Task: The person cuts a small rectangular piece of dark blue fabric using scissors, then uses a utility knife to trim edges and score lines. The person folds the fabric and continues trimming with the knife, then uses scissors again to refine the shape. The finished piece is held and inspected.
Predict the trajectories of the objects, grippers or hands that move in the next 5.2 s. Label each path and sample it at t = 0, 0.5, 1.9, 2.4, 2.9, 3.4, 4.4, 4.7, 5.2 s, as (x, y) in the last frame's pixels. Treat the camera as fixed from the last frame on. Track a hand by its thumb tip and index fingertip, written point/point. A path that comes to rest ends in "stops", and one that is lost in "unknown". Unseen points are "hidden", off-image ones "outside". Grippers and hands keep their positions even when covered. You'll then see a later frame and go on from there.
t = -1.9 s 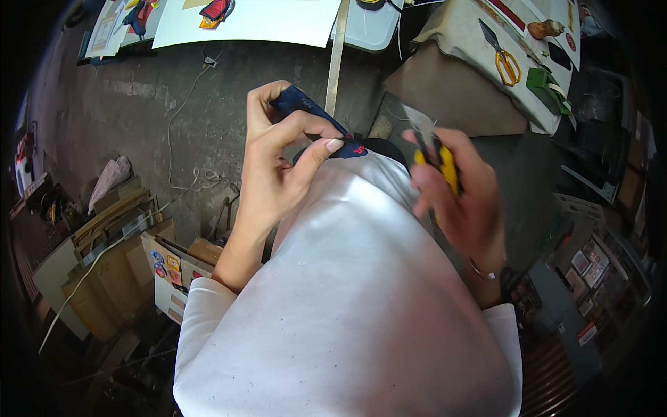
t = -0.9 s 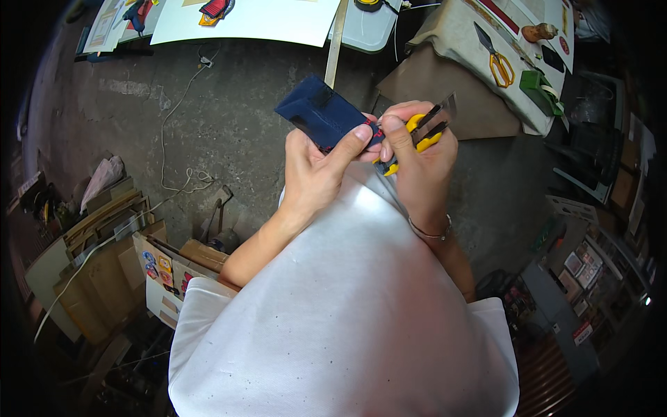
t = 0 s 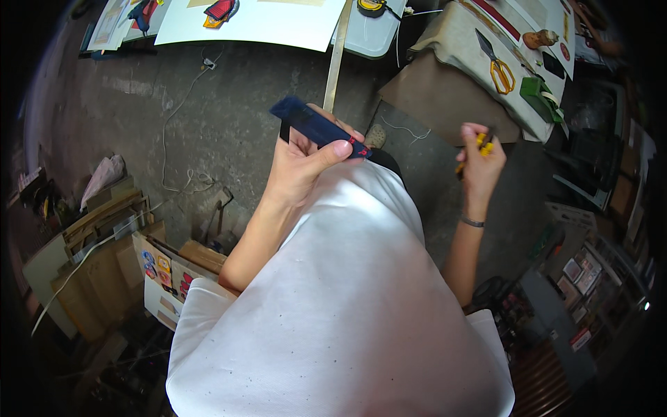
dark blue fabric piece with red marks: (318, 127) (333, 123) (319, 125) (317, 126) (311, 121) (317, 118) (340, 121) (341, 111) (344, 136)
yellow and black utility knife: (479, 146) (410, 151) (399, 151) (388, 158) (408, 162) (443, 135) (399, 122) (388, 126) (409, 130)
left hand: (347, 146)/(338, 129) (364, 141)/(350, 126) (349, 140)/(337, 126) (346, 136)/(338, 121) (339, 129)/(323, 112) (308, 112)/(331, 105) (327, 120)/(341, 98) (338, 122)/(345, 96) (353, 125)/(330, 113)
right hand: (466, 126)/(467, 125) (378, 132)/(382, 130) (371, 130)/(374, 130) (358, 143)/(370, 129) (375, 148)/(382, 147) (429, 119)/(431, 118) (357, 110)/(366, 108) (358, 105)/(368, 93) (371, 109)/(376, 112)

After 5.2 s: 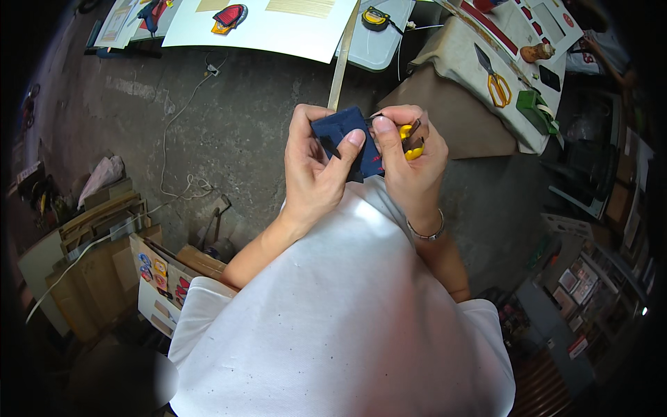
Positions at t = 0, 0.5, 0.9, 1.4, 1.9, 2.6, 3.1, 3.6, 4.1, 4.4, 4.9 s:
dark blue fabric piece with red marks: (349, 144) (349, 148) (354, 160) (371, 197) (329, 187) (364, 139) (366, 136) (366, 118) (361, 120) (359, 100) (276, 218)
yellow and black utility knife: (411, 140) (421, 141) (424, 146) (411, 155) (420, 169) (407, 134) (413, 127) (379, 190) (399, 170) (401, 151) (319, 201)
left hand: (358, 133)/(337, 122) (363, 138)/(341, 125) (361, 140)/(343, 130) (377, 179)/(371, 158) (318, 172)/(315, 172) (342, 169)/(337, 169) (341, 164)/(336, 165) (344, 151)/(332, 155) (344, 155)/(332, 153) (349, 142)/(344, 130) (298, 234)/(297, 238)
right hand: (376, 120)/(380, 122) (380, 134)/(384, 129) (387, 135)/(389, 138) (377, 154)/(384, 159) (398, 160)/(407, 162) (374, 133)/(372, 103) (384, 121)/(388, 89) (368, 198)/(374, 179) (375, 155)/(387, 137) (381, 124)/(390, 109) (296, 211)/(290, 198)

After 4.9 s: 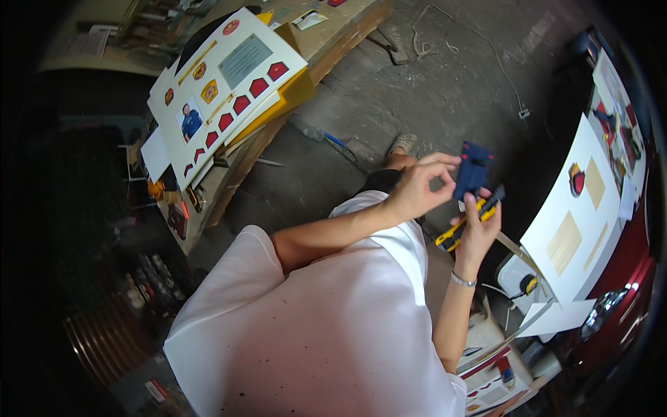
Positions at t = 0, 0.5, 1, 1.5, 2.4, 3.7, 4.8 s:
dark blue fabric piece with red marks: (473, 172) (411, 87) (503, 137) (504, 270) stops
yellow and black utility knife: (471, 219) (424, 124) (477, 166) (481, 276) (490, 275) stops
left hand: (452, 187)/(448, 184) (396, 99)/(392, 99) (486, 127)/(483, 123) (499, 259)/(500, 256) (502, 265)/(501, 263) stops
right hand: (471, 194)/(480, 192) (414, 104)/(423, 106) (490, 146)/(495, 157) (494, 270)/(491, 275) (491, 273)/(492, 275) (487, 273)/(487, 273) (492, 273)/(494, 273)

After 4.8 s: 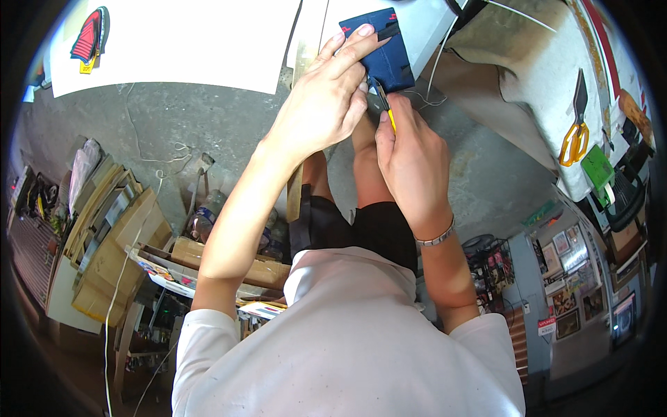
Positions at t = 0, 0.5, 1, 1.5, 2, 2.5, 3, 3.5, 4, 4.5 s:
yellow and black utility knife: (389, 115) (385, 112) (386, 115) (425, 135) (416, 78) (388, 120) (376, 115) (390, 136) (377, 116) (375, 114)
right hand: (387, 120)/(389, 102) (383, 123)/(388, 109) (382, 120)/(387, 105) (394, 113)/(416, 100) (380, 75)/(413, 60) (378, 123)/(389, 110) (367, 117)/(378, 103) (381, 130)/(386, 119) (368, 116)/(377, 107) (368, 114)/(375, 104)

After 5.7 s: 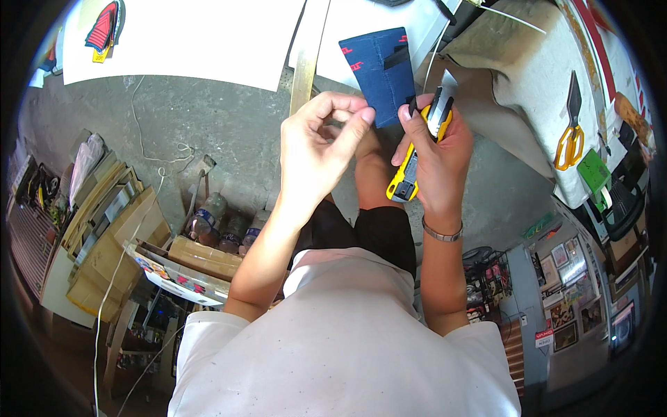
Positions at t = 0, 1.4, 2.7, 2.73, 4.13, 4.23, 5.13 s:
dark blue fabric piece with red marks: (381, 77) (407, 101) (377, 131) (378, 131) (370, 133) (367, 135) (365, 144)
yellow and black utility knife: (422, 140) (437, 165) (443, 150) (438, 146) (432, 150) (429, 149) (436, 185)
left hand: (364, 115)/(361, 108) (369, 136)/(367, 146) (383, 143)/(376, 133) (384, 146)/(376, 135) (371, 120)/(369, 108) (367, 123)/(367, 107) (374, 144)/(364, 142)
right hand: (405, 106)/(414, 107) (428, 132)/(437, 131) (399, 138)/(425, 124) (394, 137)/(422, 121) (417, 119)/(412, 123) (416, 117)/(411, 121) (414, 155)/(417, 159)

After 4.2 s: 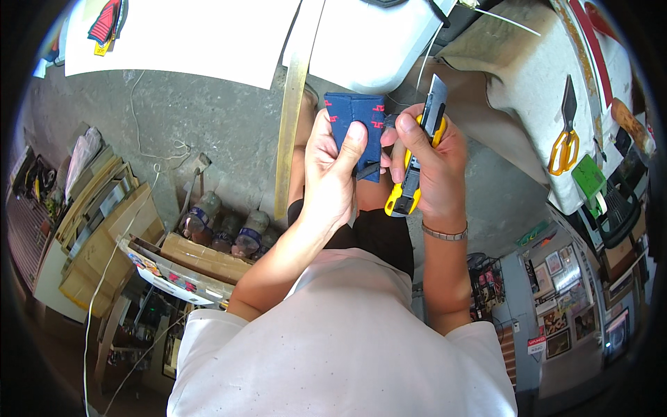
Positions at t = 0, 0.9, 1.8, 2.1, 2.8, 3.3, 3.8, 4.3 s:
dark blue fabric piece with red marks: (356, 133) (353, 142) (380, 59) (380, 56) (385, 41) stops
yellow and black utility knife: (418, 148) (424, 184) (467, 79) (387, 104) (423, 60) (423, 55) (402, 108) (369, 108)
left hand: (356, 121)/(358, 107) (363, 142)/(353, 140) (370, 69)/(353, 61) (358, 74)/(350, 75) (368, 69)/(358, 45) (354, 76)/(345, 63) (347, 62)/(346, 60) (347, 62)/(345, 62)
right hand: (405, 116)/(401, 120) (402, 154)/(406, 158) (438, 48)/(449, 52) (383, 85)/(379, 74) (421, 60)/(415, 43) (420, 54)/(414, 37) (391, 103)/(403, 82) (361, 103)/(373, 94)

